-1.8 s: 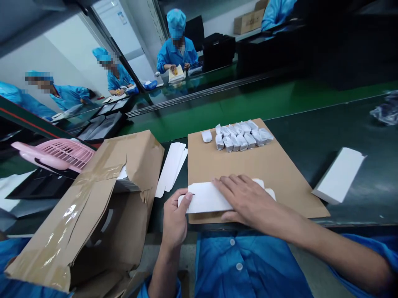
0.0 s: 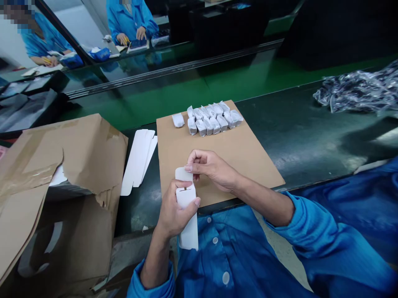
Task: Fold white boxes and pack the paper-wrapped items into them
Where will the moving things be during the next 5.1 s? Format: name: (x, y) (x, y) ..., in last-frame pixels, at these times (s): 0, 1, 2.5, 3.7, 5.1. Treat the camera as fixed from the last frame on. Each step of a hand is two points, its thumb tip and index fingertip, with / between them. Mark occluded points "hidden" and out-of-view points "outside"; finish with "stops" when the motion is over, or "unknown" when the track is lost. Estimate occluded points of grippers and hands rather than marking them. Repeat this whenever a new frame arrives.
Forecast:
white cardboard box: (187, 211) (181, 218) (191, 238) (178, 209) (170, 194)
left hand: (197, 198)/(188, 187) (194, 204)/(162, 170) (195, 210)/(188, 187) (156, 186)/(152, 181) (178, 196)/(174, 181)
right hand: (182, 168)/(190, 168) (180, 191)/(176, 190) (194, 212)/(183, 203) (178, 218)/(172, 200) (197, 143)/(191, 140)

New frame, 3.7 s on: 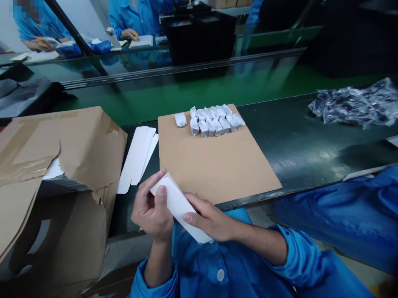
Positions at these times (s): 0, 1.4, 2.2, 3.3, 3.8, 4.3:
white cardboard box: (181, 208) (165, 193) (177, 193) (182, 194) (319, 158) (319, 158)
white cardboard box: (132, 159) (132, 159) (132, 159) (132, 159) (134, 158) (197, 185)
paper-wrapped item: (180, 119) (180, 119) (210, 151) (205, 179) hidden hidden
left hand: (162, 184)/(158, 178) (178, 195)/(175, 180) (176, 198)/(169, 181) (191, 196)/(185, 179) (143, 162)/(138, 159) (177, 207)/(147, 184)
right hand: (181, 217)/(174, 199) (200, 143)/(194, 140) (208, 159)/(209, 148) (202, 189)/(188, 177) (293, 123)/(290, 120) (192, 184)/(190, 180)

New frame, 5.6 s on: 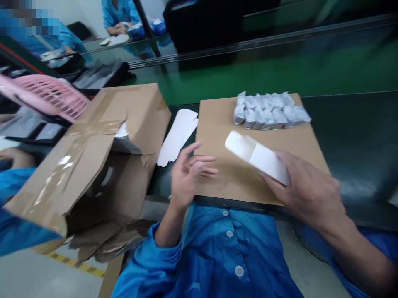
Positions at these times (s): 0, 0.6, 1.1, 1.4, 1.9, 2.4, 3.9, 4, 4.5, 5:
white cardboard box: (264, 161) (240, 201) (243, 204) (242, 197) (233, 190) (233, 193) (234, 196) (235, 198) (238, 194) (239, 195)
left hand: (212, 166)/(214, 154) (233, 186)/(220, 168) (235, 189)/(229, 170) (237, 193)/(220, 163) (231, 188)/(214, 160) (231, 187)/(214, 167) (234, 194)/(223, 179) (235, 195)/(224, 180) (236, 192)/(218, 154) (235, 193)/(226, 158)
right hand: (260, 173)/(263, 154) (233, 189)/(224, 175) (229, 173)/(232, 169) (235, 166)/(231, 159) (231, 163)/(229, 162) (225, 171)/(226, 169) (250, 173)/(242, 171) (261, 157)/(253, 166) (233, 176)/(231, 178) (235, 185)/(229, 181)

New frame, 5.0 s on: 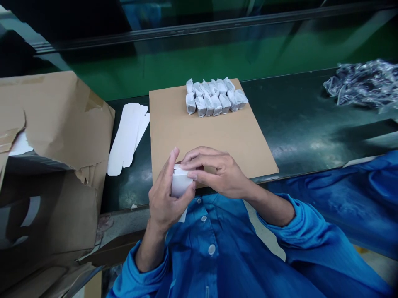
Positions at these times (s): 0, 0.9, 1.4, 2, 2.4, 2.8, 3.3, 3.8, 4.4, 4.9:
white cardboard box: (181, 190) (192, 192) (194, 191) (195, 202) (205, 199) (195, 171) (195, 168) (167, 173) (158, 176) (160, 179)
paper-wrapped item: (190, 103) (190, 103) (190, 103) (190, 103) (190, 103) (190, 103) (190, 103) (179, 123) (191, 126) (197, 166)
left hand: (194, 182)/(176, 151) (202, 188)/(180, 157) (180, 168)/(175, 156) (181, 182)/(182, 176) (179, 180)/(171, 165) unknown
right hand: (187, 176)/(181, 174) (195, 183)/(188, 185) (195, 198)/(187, 165) (197, 207)/(187, 175) (201, 188)/(186, 172) (179, 166)/(173, 163) (206, 94)/(200, 94) (182, 126)/(189, 122) (192, 137)/(191, 123) (206, 173)/(195, 163)

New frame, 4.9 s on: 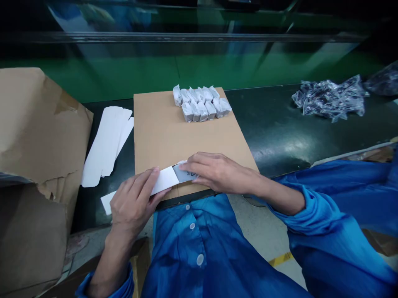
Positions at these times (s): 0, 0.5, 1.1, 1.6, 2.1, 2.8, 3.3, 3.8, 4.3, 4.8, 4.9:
white cardboard box: (146, 187) (149, 194) (139, 199) (145, 197) (146, 197) (150, 199) (154, 188) (227, 162) (279, 144) stops
white cardboard box: (99, 146) (99, 146) (99, 146) (99, 146) (99, 146) (99, 146) (99, 146) (102, 140) (155, 138) (168, 181) (173, 184)
paper-wrapped item: (185, 172) (184, 180) (181, 189) (181, 185) (181, 184) (182, 188) (181, 175) hidden hidden hidden hidden
left hand: (166, 187)/(161, 167) (180, 187)/(172, 174) (160, 187)/(165, 185) (158, 182)/(168, 180) (166, 181)/(171, 179) (179, 189)/(178, 169) (189, 175)/(181, 151) (118, 151)/(106, 143) (158, 181)/(153, 163) (145, 174)/(148, 174) (150, 182)/(153, 180)
right hand: (194, 178)/(183, 169) (199, 193)/(192, 187) (200, 207)/(188, 200) (190, 210)/(182, 199) (198, 204)/(183, 198) (197, 197)/(183, 190) (190, 191)/(176, 170) unknown

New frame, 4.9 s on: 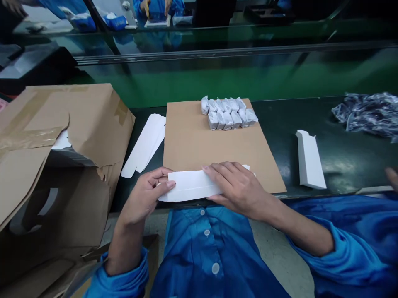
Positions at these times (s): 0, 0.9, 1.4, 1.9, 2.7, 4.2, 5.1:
white cardboard box: (198, 185) (222, 148) (198, 188) (200, 194) (203, 204) (179, 179) (186, 187)
paper-wrapped item: (205, 105) (205, 105) (205, 105) (205, 105) (205, 105) (217, 154) (213, 177)
left hand: (178, 180)/(179, 179) (172, 187)/(162, 158) (203, 182)/(190, 161) (204, 185)/(194, 166) (205, 189)/(194, 164) (189, 188)/(194, 173) (195, 191)/(191, 173)
right hand: (208, 196)/(204, 169) (225, 168)/(229, 152) (207, 178)/(198, 167) (199, 173)/(200, 165) (202, 185)/(191, 178) (222, 160)/(218, 147) (220, 183)/(209, 164)

